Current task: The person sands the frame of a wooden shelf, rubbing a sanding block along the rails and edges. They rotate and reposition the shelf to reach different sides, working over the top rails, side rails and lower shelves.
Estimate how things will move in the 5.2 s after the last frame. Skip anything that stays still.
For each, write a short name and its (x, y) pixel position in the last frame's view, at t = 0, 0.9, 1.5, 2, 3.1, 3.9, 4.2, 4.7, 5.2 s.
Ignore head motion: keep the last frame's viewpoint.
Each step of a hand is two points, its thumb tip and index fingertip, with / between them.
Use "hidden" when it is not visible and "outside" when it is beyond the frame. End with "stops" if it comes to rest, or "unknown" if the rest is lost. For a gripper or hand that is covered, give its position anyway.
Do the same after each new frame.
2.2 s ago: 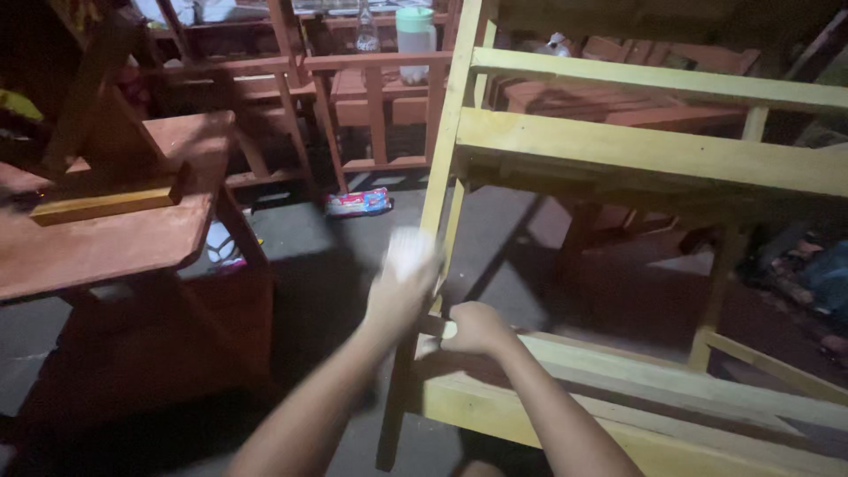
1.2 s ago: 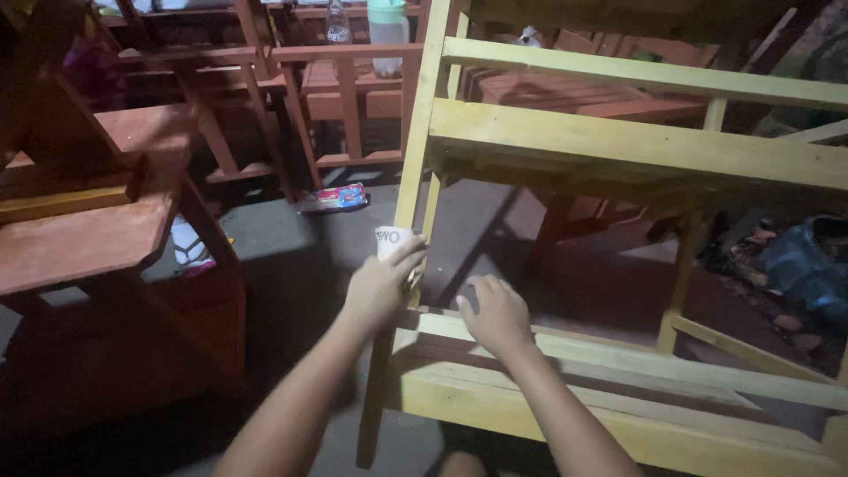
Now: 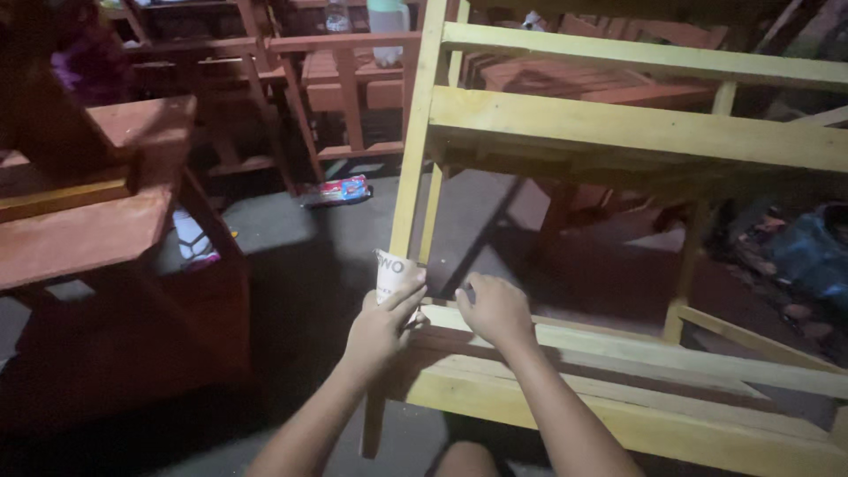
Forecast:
folded sandpaper sheet: (396, 276) (396, 255) (391, 303) (403, 210) (407, 154) (408, 167) (408, 172) (401, 149) (382, 220)
left hand: (417, 316)/(424, 285) (409, 282)/(395, 247) (392, 321)/(394, 290) (415, 241)/(408, 205) (410, 154)/(419, 148) (403, 198)/(409, 185) (411, 183)/(413, 180) (406, 139)/(404, 144) (391, 220)/(394, 219)
right hand: (459, 293)/(470, 291) (436, 297)/(447, 309) (427, 300)/(437, 315) (436, 306)/(437, 312) (432, 294)/(438, 301) (434, 301)/(439, 312) (441, 296)/(448, 308) (434, 294)/(441, 307) (430, 290)/(439, 304)

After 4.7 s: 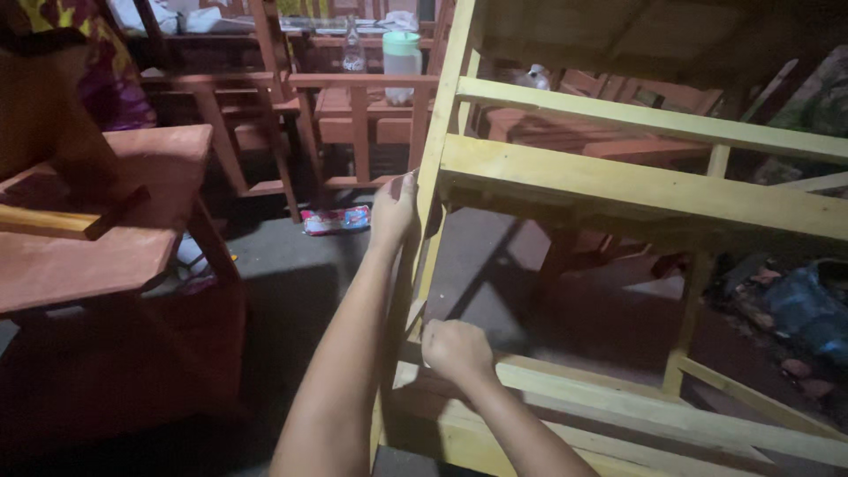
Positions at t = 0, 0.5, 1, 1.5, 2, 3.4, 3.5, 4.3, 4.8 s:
folded sandpaper sheet: (405, 183) (382, 251) (404, 226) (385, 360) (404, 204) (427, 264) (426, 257) (439, 195) (438, 214)
left hand: (411, 174)/(409, 178) (392, 252)/(395, 250) (411, 235)/(409, 218) (385, 386)/(379, 345) (415, 198)/(412, 184) (396, 259)/(378, 256) stops
right hand: (430, 330)/(436, 343) (426, 325)/(435, 339) (430, 336)/(435, 346) (425, 322)/(437, 336) (469, 272)/(497, 236) (422, 269)/(403, 264) (427, 252)/(414, 243) (447, 194)/(433, 188) (449, 219)/(439, 213)

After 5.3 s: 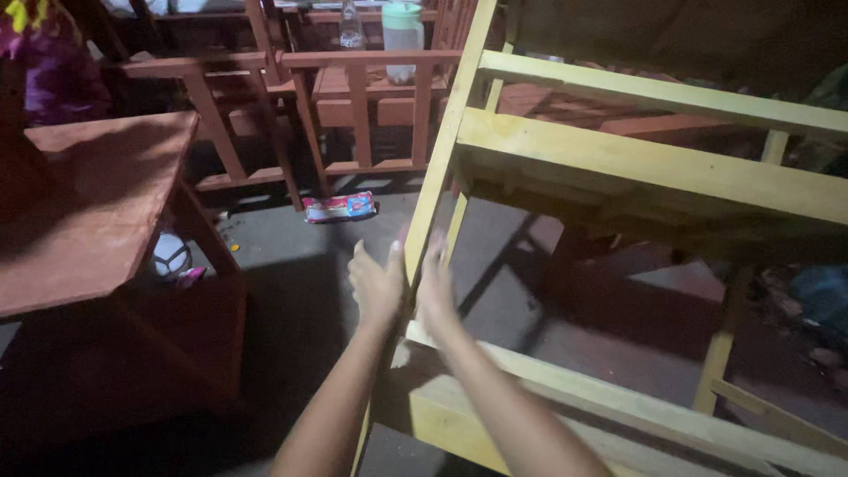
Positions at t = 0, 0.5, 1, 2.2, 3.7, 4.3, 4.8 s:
folded sandpaper sheet: (435, 245) (435, 231) (501, 229) (498, 134) (466, 131) (532, 136) (520, 128)
left hand: (399, 247)/(358, 242) (394, 246)/(358, 242) (475, 209)/(505, 212) (505, 149)/(509, 135) (480, 162)/(482, 123) (539, 156)/(533, 122) (527, 156)/(518, 122)
right hand: (440, 246)/(429, 236) (435, 230)/(428, 219) (528, 199)/(517, 195) (617, 227)/(654, 181) (612, 213)/(666, 173) (625, 212)/(676, 168) (633, 212)/(682, 168)

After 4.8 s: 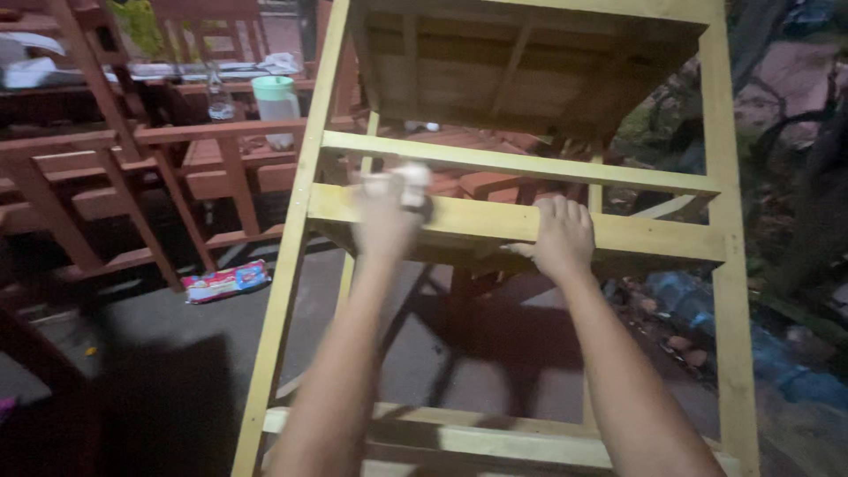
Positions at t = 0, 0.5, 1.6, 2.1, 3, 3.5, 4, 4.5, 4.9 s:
folded sandpaper sheet: (403, 184) (416, 194) (416, 184) (508, 215) (465, 214) (414, 216) (421, 213) (572, 246) (584, 232)
left hand: (413, 209)/(400, 178) (428, 211)/(413, 208) (412, 216)/(422, 189) (491, 239)/(516, 216) (487, 233)/(483, 211) (438, 225)/(437, 197) (440, 231)/(442, 205) (601, 252)/(616, 222) (624, 242)/(629, 217)
right hand: (513, 246)/(541, 205) (509, 249)/(537, 208) (609, 301)/(653, 240) (640, 280)/(645, 230) (609, 286)/(640, 245) (608, 283)/(642, 240) (605, 287)/(635, 245) (603, 281)/(623, 249) (608, 269)/(617, 248)

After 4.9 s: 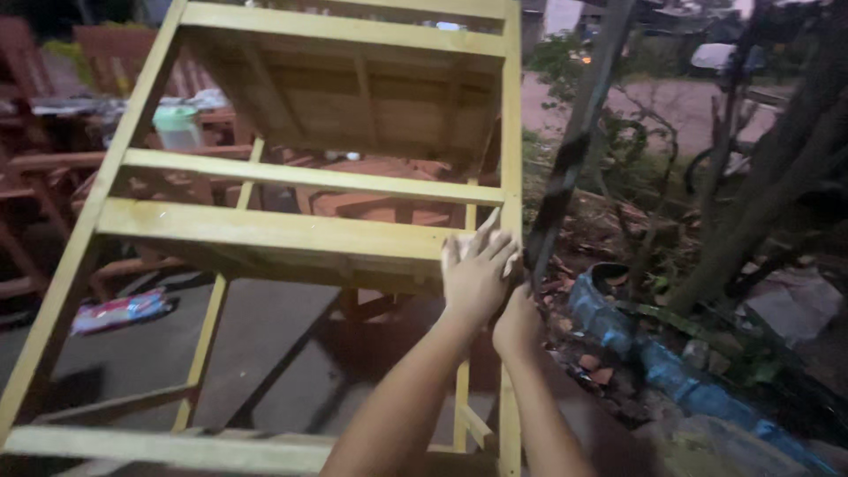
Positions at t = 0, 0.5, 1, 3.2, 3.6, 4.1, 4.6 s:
folded sandpaper sheet: (477, 252) (369, 242) (449, 252) (206, 204) (495, 254) (250, 242) (478, 256)
left hand: (514, 260)/(517, 236) (374, 268)/(388, 247) (463, 265)/(470, 241) (239, 216)/(231, 190) (484, 275)/(511, 240) (265, 270)/(297, 241) (463, 279)/(513, 257)
right hand: (508, 288)/(517, 267) (510, 310)/(527, 270) (523, 308)/(547, 274) (513, 291)/(540, 244) (537, 325)/(574, 276) (533, 326)/(565, 285) (544, 329)/(569, 294)

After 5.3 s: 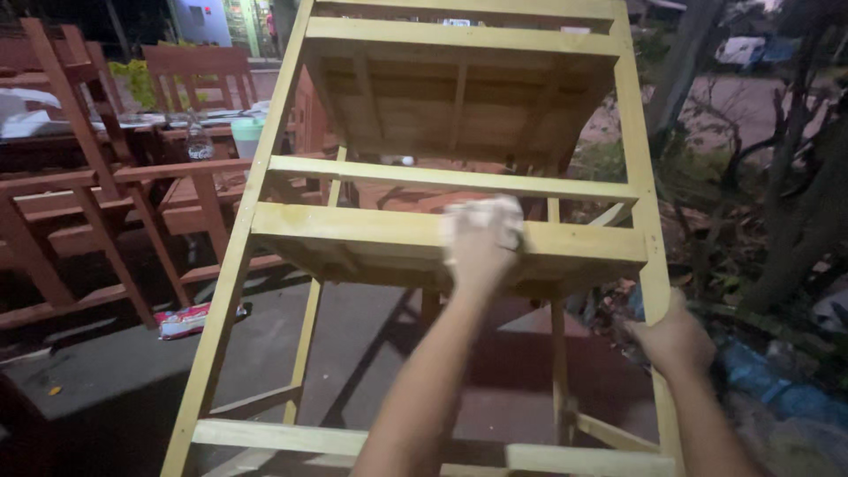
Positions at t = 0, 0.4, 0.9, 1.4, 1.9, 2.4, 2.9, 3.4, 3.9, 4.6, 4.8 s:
folded sandpaper sheet: (485, 224) (357, 203) (354, 202) (350, 211) (363, 262) (361, 307) (344, 298) (393, 337) (354, 351) (401, 364) (306, 360)
left hand: (496, 232)/(497, 205) (371, 201)/(362, 209) (365, 214)/(361, 203) (364, 220)/(360, 205) (389, 272)/(374, 260) (383, 321)/(371, 305) (366, 293)/(331, 289) (358, 309)/(366, 312) (349, 325)/(357, 323) (331, 328)/(337, 326) (293, 334)/(300, 335)
right hand: (622, 323)/(665, 294) (639, 325)/(678, 306) (559, 258)/(590, 218) (510, 257)/(530, 228) (477, 255)/(495, 234) (477, 306)/(495, 288) (503, 342)/(524, 321) (514, 362)/(523, 340) (513, 367)/(517, 343) (488, 384)/(480, 334) (492, 391)/(472, 334)

